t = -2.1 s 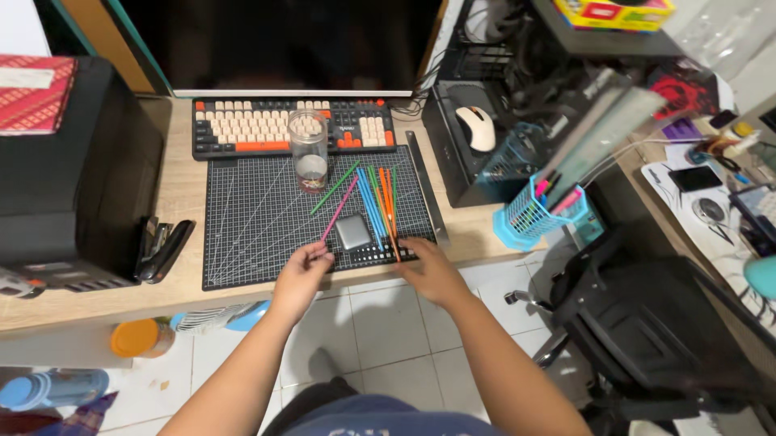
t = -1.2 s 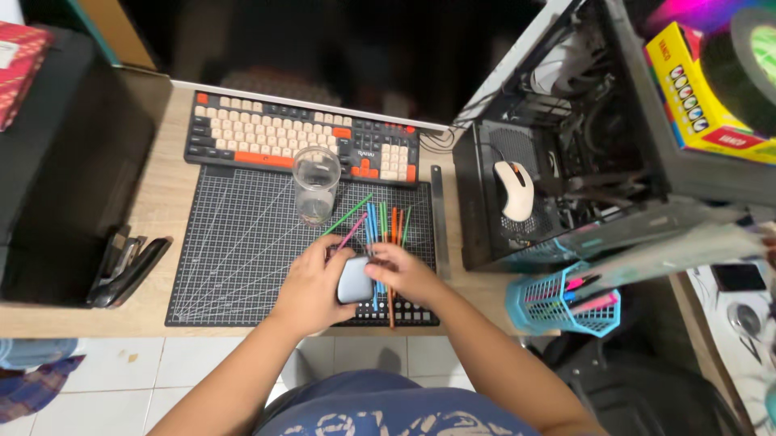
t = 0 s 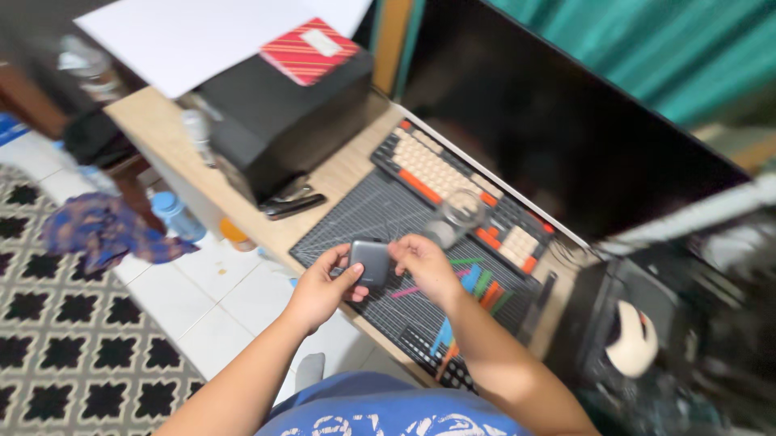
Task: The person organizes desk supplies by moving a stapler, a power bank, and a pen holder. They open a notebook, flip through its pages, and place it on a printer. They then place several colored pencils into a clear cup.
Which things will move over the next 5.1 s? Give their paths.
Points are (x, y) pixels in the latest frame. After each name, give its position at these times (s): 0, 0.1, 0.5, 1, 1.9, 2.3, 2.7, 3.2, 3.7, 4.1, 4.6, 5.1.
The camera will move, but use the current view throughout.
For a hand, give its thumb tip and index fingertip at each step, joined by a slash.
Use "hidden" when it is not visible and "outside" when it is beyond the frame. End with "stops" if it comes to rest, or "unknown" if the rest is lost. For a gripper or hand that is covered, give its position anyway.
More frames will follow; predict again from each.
gray power bank: (370, 263) (341, 255) (237, 238) (242, 212) (327, 338) (292, 398) outside outside outside outside outside outside
left hand: (357, 268)/(355, 249) (330, 260)/(327, 243) (231, 234)/(241, 224) (219, 212)/(238, 221) (315, 343)/(333, 329) (303, 402)/(300, 377) outside/(227, 429) outside outside outside outside outside
right hand: (391, 246)/(394, 248) (380, 224)/(380, 225) (228, 267)/(211, 217) (283, 183)/(268, 180) (353, 368)/(347, 311) (333, 418)/(312, 362) outside/(249, 423) outside outside outside outside outside/(149, 420)

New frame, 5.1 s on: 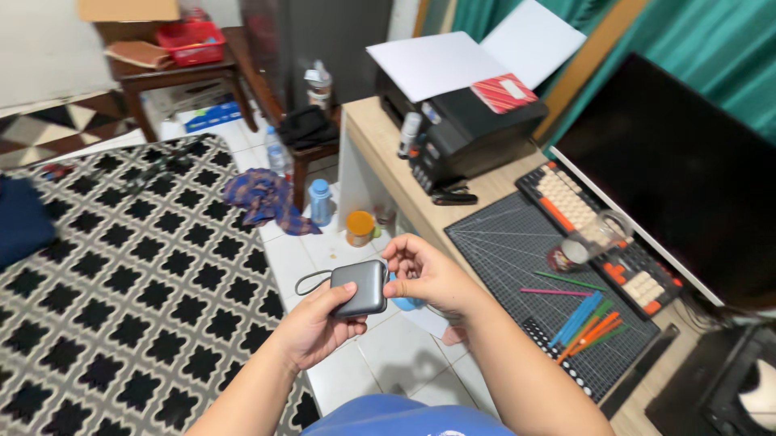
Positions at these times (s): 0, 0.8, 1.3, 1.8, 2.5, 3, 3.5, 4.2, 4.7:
gray power bank: (359, 288) (462, 257) (478, 200) (488, 200) (472, 175) stops
left hand: (349, 283)/(363, 280) (469, 252)/(462, 249) (448, 195)/(448, 187) (438, 204)/(444, 193) (443, 211)/(449, 187) (441, 214)/(450, 189) (440, 215)/(449, 190) (512, 225)/(520, 193) (581, 268)/(592, 218)
right hand: (386, 294)/(384, 259) (490, 270)/(472, 239) (492, 191)/(479, 184) (489, 190)/(494, 186) (464, 180)/(483, 167) (459, 176)/(480, 163) (458, 177)/(479, 163) (554, 176)/(602, 151) (638, 289)/(679, 283)

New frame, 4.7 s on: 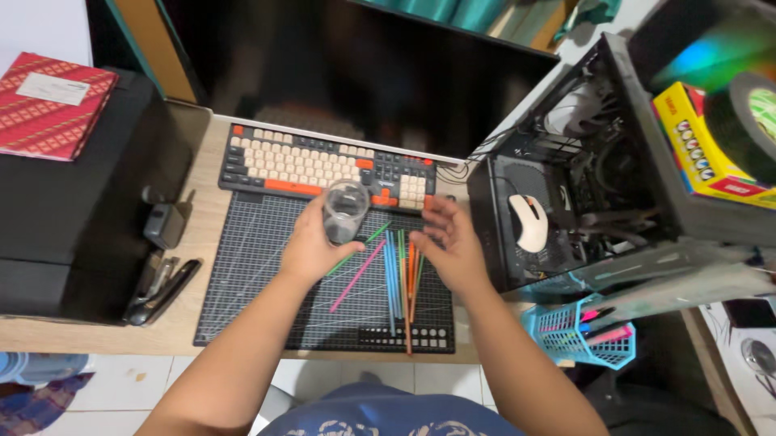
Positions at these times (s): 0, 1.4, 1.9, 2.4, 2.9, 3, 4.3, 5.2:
clear plastic cup: (344, 212) (267, 276) (268, 275) (292, 286) (292, 286) (292, 286) (307, 275) (285, 285)
orange colored pencil: (415, 263) (415, 263) (424, 275) (431, 273) (223, 407) outside (287, 306) (293, 270)
left hand: (362, 250)/(325, 191) (315, 303)/(262, 278) (313, 310)/(250, 297) (282, 325)/(238, 305) outside/(215, 408) outside (292, 347)/(242, 283) (320, 295)/(275, 253)
right hand: (415, 238)/(434, 200) (412, 275)/(418, 266) (413, 281)/(423, 273) (424, 263)/(419, 255) (250, 363)/(233, 344) (215, 392)/(197, 371) (315, 264)/(313, 248) (289, 276)/(283, 260)

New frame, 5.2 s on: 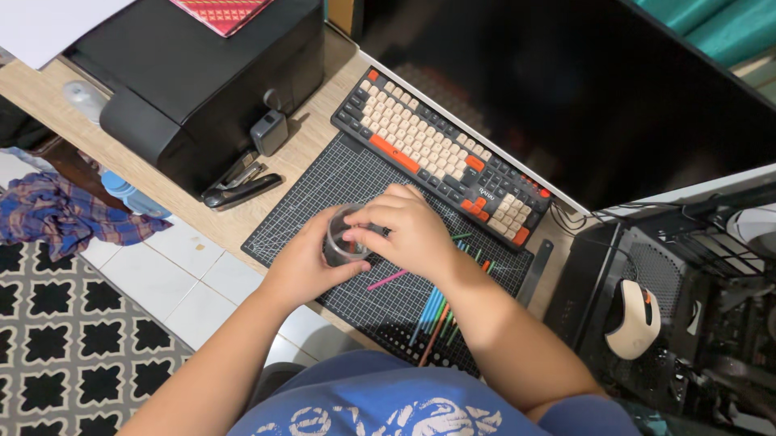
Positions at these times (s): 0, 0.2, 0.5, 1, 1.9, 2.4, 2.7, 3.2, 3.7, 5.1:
clear plastic cup: (346, 237) (347, 239) (345, 241) (349, 241) (357, 240) (352, 242) (348, 239) (342, 243) (344, 255) (344, 255)
orange colored pencil: (355, 237) (352, 234) (337, 236) stops
green colored pencil: (461, 236) (461, 236) (461, 236) (430, 245) (348, 252) (342, 249) (337, 237) hidden hidden hidden
pink colored pencil: (388, 280) (388, 280) (388, 280) (388, 280) (388, 280) (388, 280) (388, 280) (388, 280) (409, 287) outside
left hand: (369, 272)/(348, 209) (369, 271)/(349, 209) (363, 274)/(343, 212) (364, 276)/(344, 211) (349, 282)/(335, 219) (344, 277)/(332, 213) (343, 278)/(331, 213) (337, 294)/(309, 226) (331, 350)/(301, 311) outside
right hand: (349, 241)/(350, 223) (363, 226)/(362, 207) (407, 221)/(407, 212) (395, 256)/(394, 250) (375, 246)/(390, 237) (342, 246)/(353, 240) (353, 248)/(361, 243) (381, 299)/(398, 276) (398, 315)/(385, 298) outside

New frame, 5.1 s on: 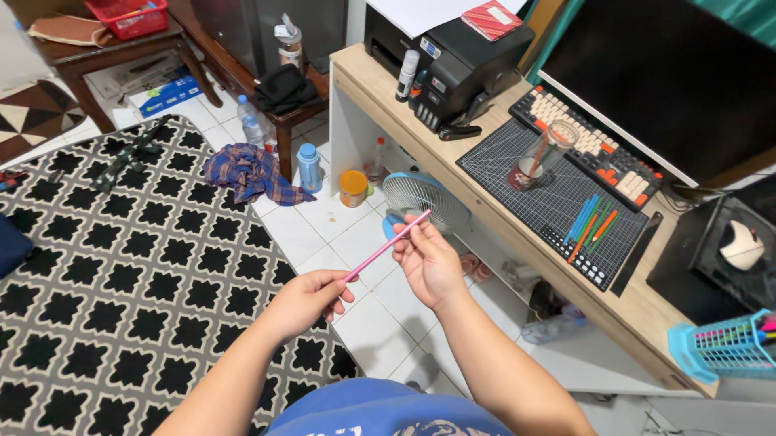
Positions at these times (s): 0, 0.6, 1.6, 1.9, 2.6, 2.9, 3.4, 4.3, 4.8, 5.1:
clear plastic cup: (543, 155) (543, 155) (543, 155) (543, 155) (537, 146) (537, 134) (519, 107) (510, 126) (521, 123) (521, 123)
pink colored pencil: (387, 246) (426, 238) (597, 131) (557, 144) (542, 142) (544, 140) (514, 130) stops
left hand: (341, 286)/(353, 279) (375, 266)/(381, 267) (520, 194)/(512, 172) (518, 184)/(511, 157) (530, 167)/(536, 138) (524, 157)/(535, 133) (505, 137)/(515, 111) (490, 171)/(474, 141) (518, 205)/(494, 179) (522, 214)/(502, 194)
right hand: (415, 229)/(409, 219) (468, 215)/(457, 211) (619, 120)/(627, 112) (571, 132)/(576, 128) (554, 136)/(555, 129) (564, 133)/(568, 127) (567, 156)/(573, 154) (615, 230)/(620, 228) (586, 253)/(597, 254) (589, 259)/(602, 255)

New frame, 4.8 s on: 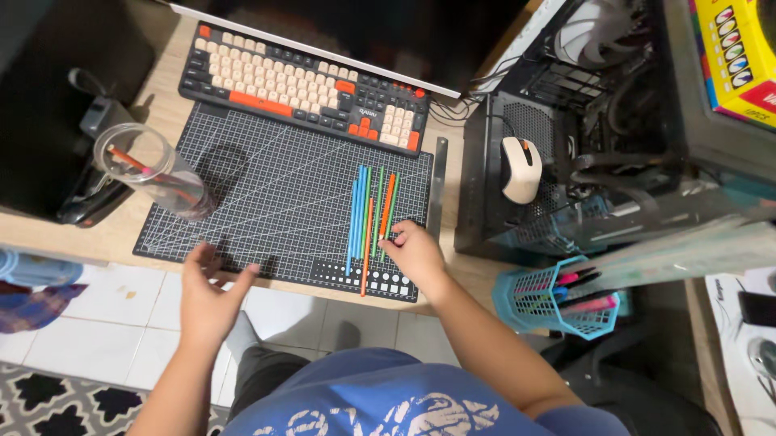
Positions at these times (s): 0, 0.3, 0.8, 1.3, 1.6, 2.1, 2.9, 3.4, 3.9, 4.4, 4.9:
green colored pencil: (390, 216) (396, 212) (386, 198) (278, 172) (203, 166) (88, 78) (122, 159) (125, 152) (129, 144) stops
short orange colored pencil: (387, 205) (387, 205) (387, 205) (387, 205) (387, 205) (387, 205) (387, 205) (387, 205) (387, 205) (388, 194) (406, 203)
left hand: (256, 269)/(207, 244) (267, 282)/(231, 261) (313, 267)/(308, 255) (261, 194)/(257, 166) (180, 158)/(188, 144) (74, 108)/(65, 83) (94, 176)/(81, 138) (80, 137)/(39, 78) (315, 203)/(316, 178) (365, 278)/(370, 234) (350, 256)/(345, 223)
right hand: (381, 244)/(395, 231) (387, 249)/(400, 230) (386, 236)/(379, 227) (312, 221)/(298, 211) (249, 209)/(231, 196) (40, 75)/(5, 29) (89, 143)/(92, 128) (241, 121)/(248, 112) (412, 192)/(417, 186) (381, 214)/(381, 206) (398, 226)/(401, 218)

